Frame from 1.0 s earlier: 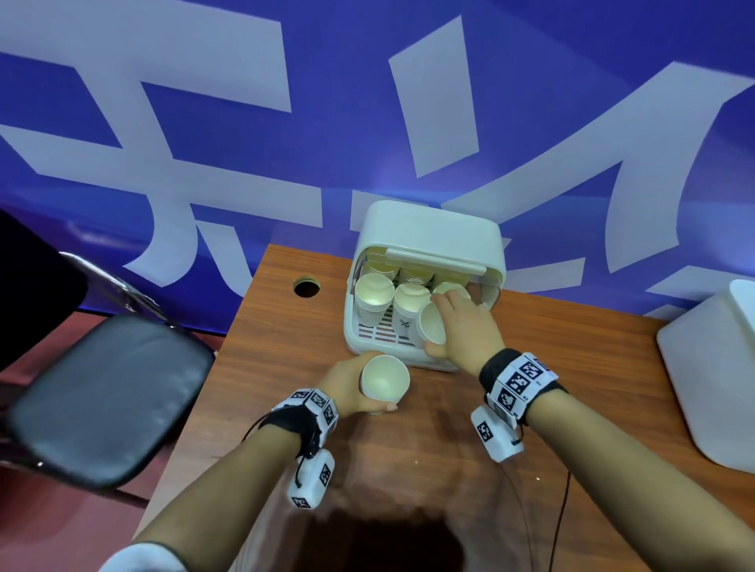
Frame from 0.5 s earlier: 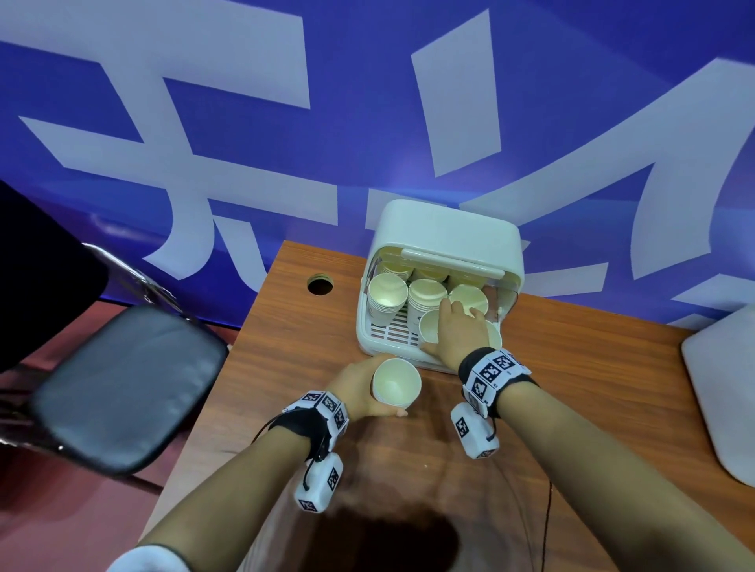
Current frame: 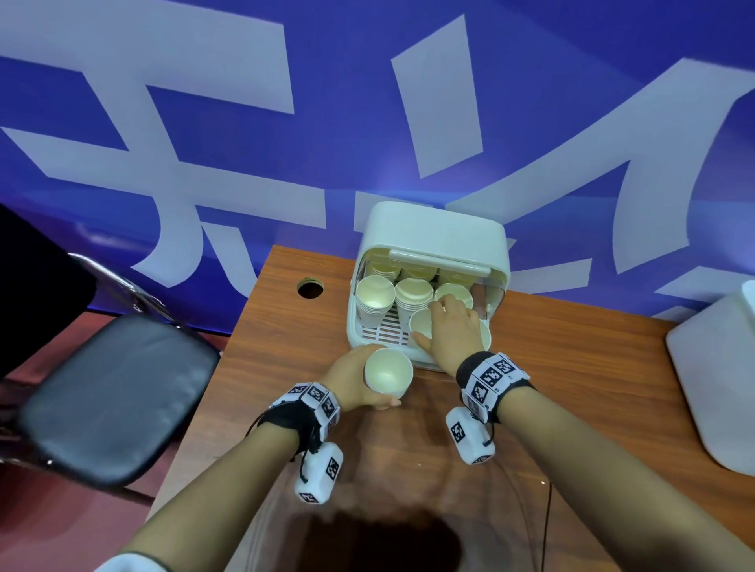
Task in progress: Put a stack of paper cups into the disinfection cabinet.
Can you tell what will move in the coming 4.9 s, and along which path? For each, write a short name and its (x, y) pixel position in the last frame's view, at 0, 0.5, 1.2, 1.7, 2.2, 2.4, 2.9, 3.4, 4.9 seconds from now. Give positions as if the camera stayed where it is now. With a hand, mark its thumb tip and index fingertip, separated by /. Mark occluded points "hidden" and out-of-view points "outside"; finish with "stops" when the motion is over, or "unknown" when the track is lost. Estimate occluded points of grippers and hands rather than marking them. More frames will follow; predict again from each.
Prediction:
white paper cup stack: (388, 373) (391, 307) (399, 316) (397, 315) (396, 315) (396, 317) (399, 310) stops
clear cabinet door with white handle: (438, 263) (438, 263) (438, 263) (438, 263) (438, 263) (438, 263) (438, 263) (434, 262) (426, 300)
left hand: (401, 403)/(394, 356) (408, 331)/(392, 280) (407, 337)/(394, 291) (402, 335)/(388, 288) (394, 335)/(386, 330) (392, 334)/(385, 327) (406, 288)/(395, 282) (414, 272)/(415, 256) (403, 361)/(404, 335)
right hand: (414, 329)/(432, 308) (437, 316)/(442, 299) (437, 325)/(434, 309) (426, 331)/(422, 316) (435, 309)/(429, 293) (432, 317)/(427, 304) (454, 287)/(445, 274) (451, 280)/(454, 263) (468, 356)/(448, 343)

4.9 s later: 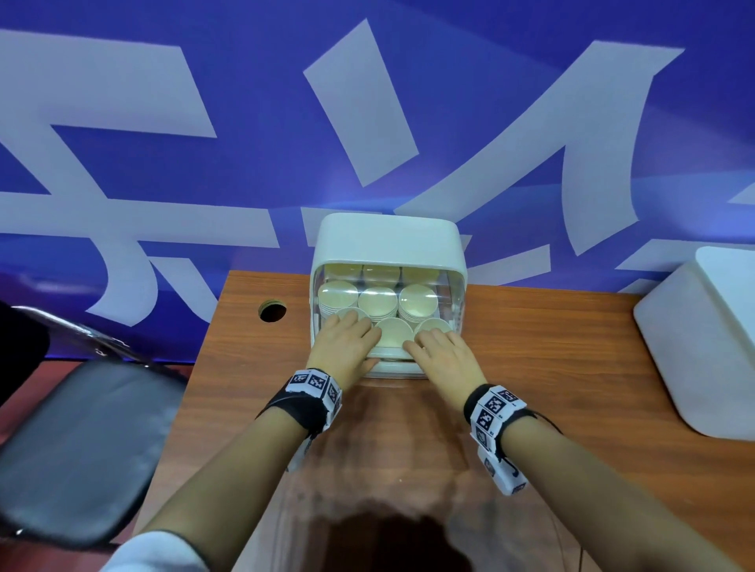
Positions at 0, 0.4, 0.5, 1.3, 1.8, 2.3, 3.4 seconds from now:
left hand: (369, 377)/(366, 351) (378, 366)/(382, 349) (377, 364)/(383, 350) (376, 359)/(380, 357) (357, 338)/(314, 346) (356, 347)/(343, 355) (344, 346)/(348, 351)
right hand: (435, 362)/(413, 352) (435, 354)/(420, 350) (434, 353)/(420, 350) (437, 365)/(422, 360) (435, 339)/(464, 342) (423, 351)/(436, 356) (421, 359)/(415, 367)

